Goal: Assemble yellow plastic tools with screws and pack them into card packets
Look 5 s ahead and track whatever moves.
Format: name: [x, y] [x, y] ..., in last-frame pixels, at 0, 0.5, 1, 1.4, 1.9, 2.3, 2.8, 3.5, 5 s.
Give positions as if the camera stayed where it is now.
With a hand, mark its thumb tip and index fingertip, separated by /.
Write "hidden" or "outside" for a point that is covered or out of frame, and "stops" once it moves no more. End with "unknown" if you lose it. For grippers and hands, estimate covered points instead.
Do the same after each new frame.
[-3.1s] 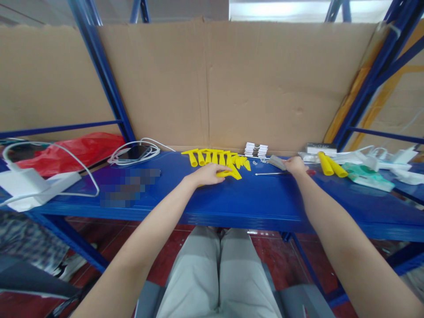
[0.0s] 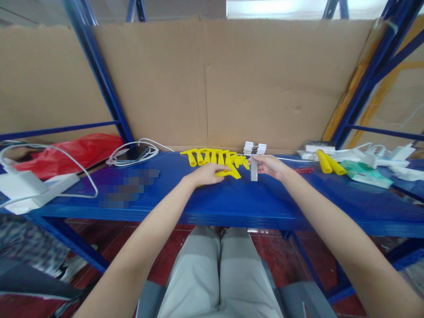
metal scraper blade: [254, 170] [257, 174] [256, 174] [256, 177] [256, 179] [255, 177] [250, 172] [241, 172] [243, 171]
right hand: [252, 157]/[249, 159] [253, 162]/[249, 167] [255, 160]/[249, 167] [253, 162]/[248, 170] [248, 172]/[248, 169] [248, 172]/[248, 167] [244, 165]/[246, 162] [238, 164]/[236, 161] [236, 162]/[238, 164]

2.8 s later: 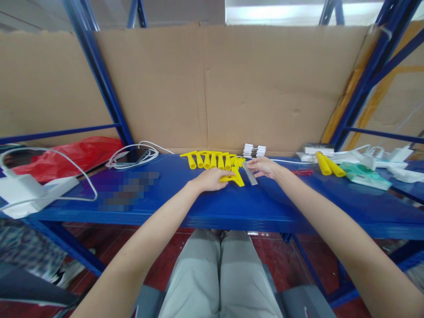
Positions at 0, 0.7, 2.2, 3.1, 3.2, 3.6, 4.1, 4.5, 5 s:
yellow plastic scraper handle: [228, 178] [227, 178] [228, 176] [227, 175] [227, 173] [225, 170] [225, 170] [227, 174] [228, 177]
metal scraper blade: [250, 174] [241, 174] [243, 173] [240, 170] [238, 169] [234, 167] [234, 166] [239, 169] [241, 174]
left hand: [226, 183]/[234, 175] [227, 181]/[233, 169] [230, 178]/[240, 172] [226, 175]/[238, 169] [225, 175]/[236, 169] [222, 174]/[231, 167] [222, 173]/[232, 166] [226, 176]/[236, 170] [228, 180]/[239, 173]
right hand: [243, 167]/[245, 164] [238, 166]/[236, 164] [236, 164]/[237, 166] [237, 161]/[235, 165] [236, 167]/[236, 168] [235, 174]/[237, 174] [235, 173]/[238, 174] [236, 171]/[235, 169] [236, 173]/[237, 170]

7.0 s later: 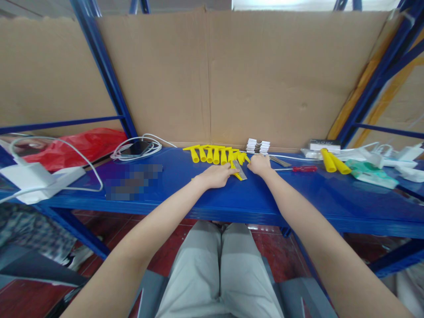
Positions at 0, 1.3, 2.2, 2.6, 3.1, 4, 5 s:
yellow plastic clamp plate: [248, 160] [257, 162] [248, 170] [247, 170] [247, 170] [246, 171] [254, 156]
right hand: [249, 163]/[251, 161] [252, 157]/[250, 159] [243, 166]/[246, 166] [243, 165]/[247, 167] [243, 166]/[247, 167] [244, 166]/[248, 165] [254, 152]/[252, 151]

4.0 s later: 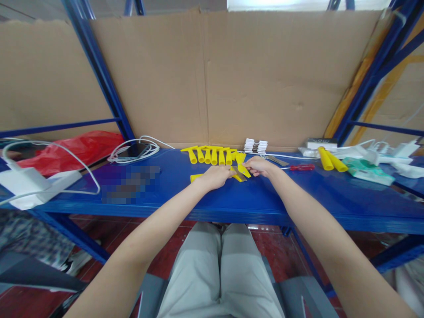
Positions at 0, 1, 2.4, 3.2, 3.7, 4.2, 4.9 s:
metal scraper blade: [240, 173] [244, 171] [248, 169] [245, 166] [240, 164] [239, 174] [239, 174]
yellow plastic clamp plate: [244, 170] [252, 156] [255, 165] [251, 167] [250, 174] [250, 171] [245, 168]
left hand: [230, 175]/[235, 176] [228, 173]/[242, 171] [229, 172]/[246, 167] [226, 169]/[242, 163] [223, 170]/[237, 164] [225, 175]/[236, 175] [229, 174]/[237, 176]
right hand: [242, 166]/[246, 165] [251, 152]/[250, 151] [239, 152]/[246, 160] [238, 154]/[242, 161] [239, 167]/[239, 169] [252, 167]/[246, 167] [245, 167]/[243, 162]

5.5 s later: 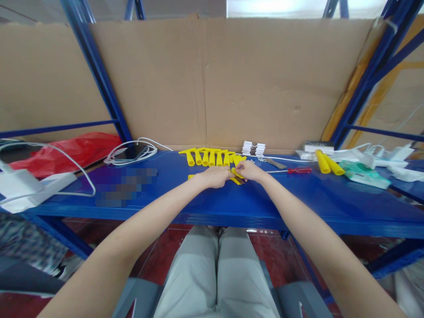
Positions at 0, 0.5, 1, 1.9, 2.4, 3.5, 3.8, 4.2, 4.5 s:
right hand: [237, 173]/[234, 174] [238, 178]/[239, 182] [240, 177]/[241, 179] [239, 176]/[236, 171] [236, 173]/[234, 174] [240, 173]/[241, 179] stops

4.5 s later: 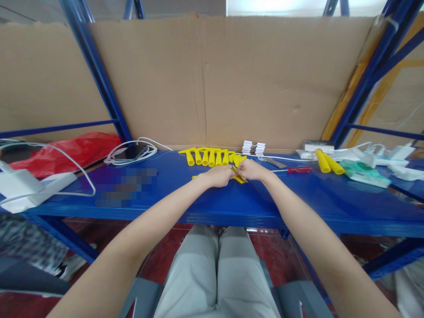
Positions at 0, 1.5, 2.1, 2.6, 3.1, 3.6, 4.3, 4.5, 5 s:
yellow plastic scraper handle: [226, 176] [226, 177] [227, 173] [226, 174] [225, 174] [225, 173] [224, 172] [223, 173] [223, 155]
yellow plastic clamp plate: [238, 172] [236, 175] [240, 168] [238, 171] [237, 169] [238, 169] [238, 169] [237, 170] [232, 149]
left hand: [232, 176]/[233, 179] [231, 175]/[234, 175] [231, 173]/[236, 168] [232, 175]/[236, 170] [232, 173]/[234, 170] [231, 173]/[234, 169] [231, 172]/[234, 160] [229, 173]/[234, 160] [227, 154]/[230, 143]
right hand: [240, 172]/[241, 179] [240, 170]/[242, 177] [237, 167]/[239, 165] [235, 171]/[236, 168] [234, 168]/[237, 166] [238, 164]/[236, 164] [234, 165]/[235, 165] [233, 166]/[234, 165] [251, 148]/[250, 151]

